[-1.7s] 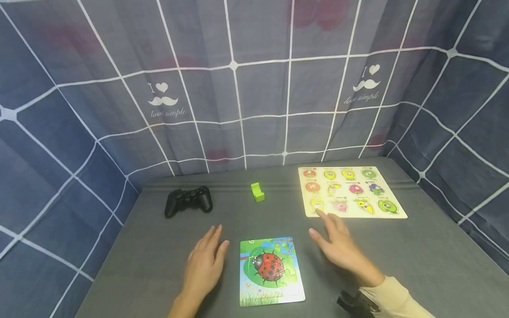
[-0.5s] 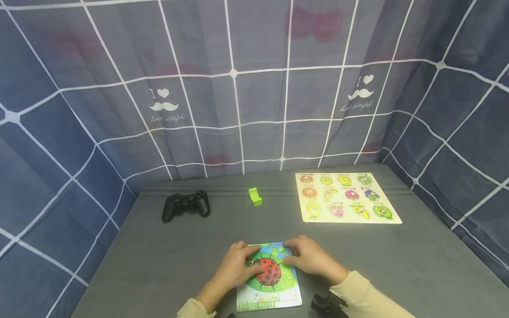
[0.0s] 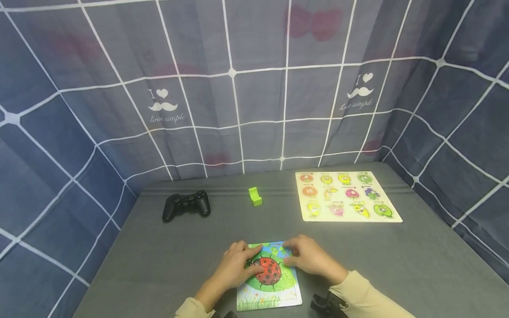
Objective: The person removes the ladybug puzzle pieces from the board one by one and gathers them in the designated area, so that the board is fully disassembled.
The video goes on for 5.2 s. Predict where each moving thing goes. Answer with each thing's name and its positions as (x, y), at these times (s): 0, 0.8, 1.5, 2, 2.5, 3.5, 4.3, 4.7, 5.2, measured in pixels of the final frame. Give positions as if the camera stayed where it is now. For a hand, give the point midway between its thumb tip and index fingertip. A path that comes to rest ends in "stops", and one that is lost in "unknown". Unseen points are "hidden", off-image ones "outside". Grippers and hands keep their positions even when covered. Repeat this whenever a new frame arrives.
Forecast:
ladybug puzzle board: (268, 275) (258, 277) stops
blue and green corner puzzle piece: (279, 250) (271, 252) (271, 251) (271, 251) (301, 240) (340, 245) stops
left hand: (262, 261) (251, 263) stops
right hand: (282, 258) (274, 262) (275, 262) (274, 260) (302, 246) (342, 248) stops

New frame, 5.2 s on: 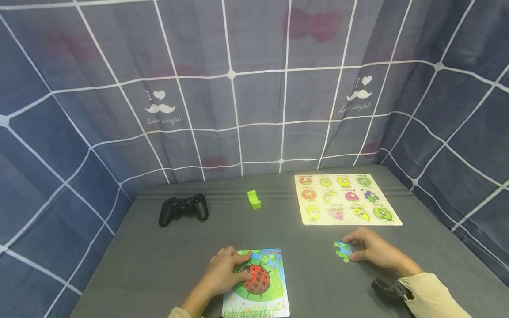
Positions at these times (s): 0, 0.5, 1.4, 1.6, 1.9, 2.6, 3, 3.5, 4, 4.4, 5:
right hand: (345, 253) (341, 249) (260, 270) (257, 272) (256, 272) (255, 274) (259, 271) (260, 272) (261, 272) (261, 271) (256, 268)

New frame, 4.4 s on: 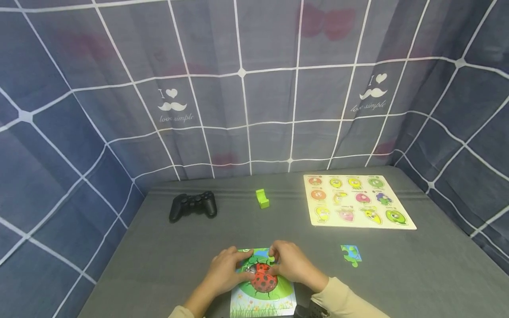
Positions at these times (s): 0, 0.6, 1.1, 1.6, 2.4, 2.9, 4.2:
ladybug puzzle board: (263, 282) (263, 282) (261, 281) (254, 278) (254, 277) (253, 277) (252, 281)
blue and green puzzle piece with red tips: (262, 256) (262, 259) (322, 256) (362, 247) (341, 248) (323, 251) (319, 254)
right hand: (267, 270) (263, 267) (323, 264) (366, 255) (342, 255) (324, 255) (322, 259)

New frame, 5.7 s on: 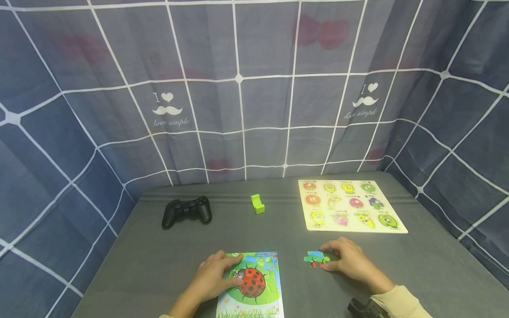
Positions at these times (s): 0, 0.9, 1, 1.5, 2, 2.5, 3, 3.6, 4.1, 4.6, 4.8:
ladybug puzzle board: (251, 287) (251, 288) (251, 288) (251, 288) (245, 284) stops
green corner puzzle piece with ladybug face: hidden (236, 266) (236, 266) (236, 266) (230, 261) (228, 261) (229, 260) (230, 260) (232, 259) (271, 236) (317, 230)
left hand: (242, 274) (242, 275) (242, 274) (239, 275) (232, 270) stops
right hand: (321, 264) (240, 279) (236, 281) (236, 286) (231, 281) (230, 278) unknown

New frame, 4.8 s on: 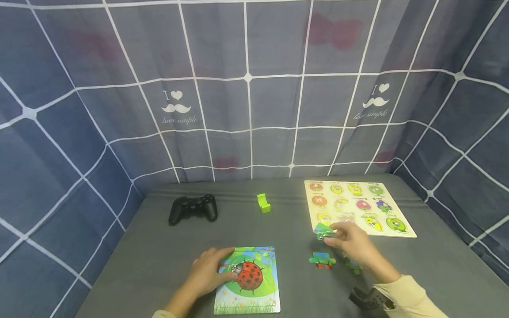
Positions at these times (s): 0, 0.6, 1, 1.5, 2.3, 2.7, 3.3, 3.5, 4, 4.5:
green corner puzzle piece with ladybug face: (324, 231) (316, 251) (296, 256) stops
right hand: (324, 237) (319, 254) (299, 258) (295, 261) (296, 263) (296, 262) (295, 264) (294, 264) (293, 261) (267, 281)

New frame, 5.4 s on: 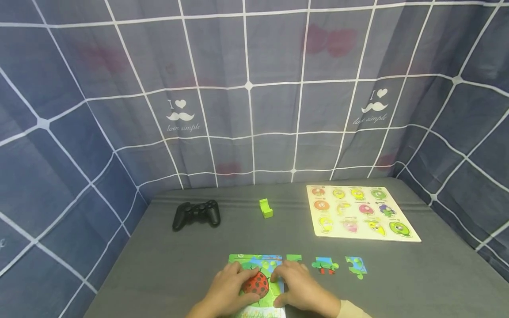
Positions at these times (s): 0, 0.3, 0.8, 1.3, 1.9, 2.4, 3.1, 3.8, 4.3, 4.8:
red and green puzzle piece: (269, 286) (269, 286) (271, 284) (270, 285) (270, 286) (267, 286) (266, 283) (323, 275) (369, 293) (368, 290)
right hand: (270, 300) (271, 301) (272, 304) (271, 292) (270, 296) (269, 296) (269, 294) (327, 286) (380, 299) (376, 294)

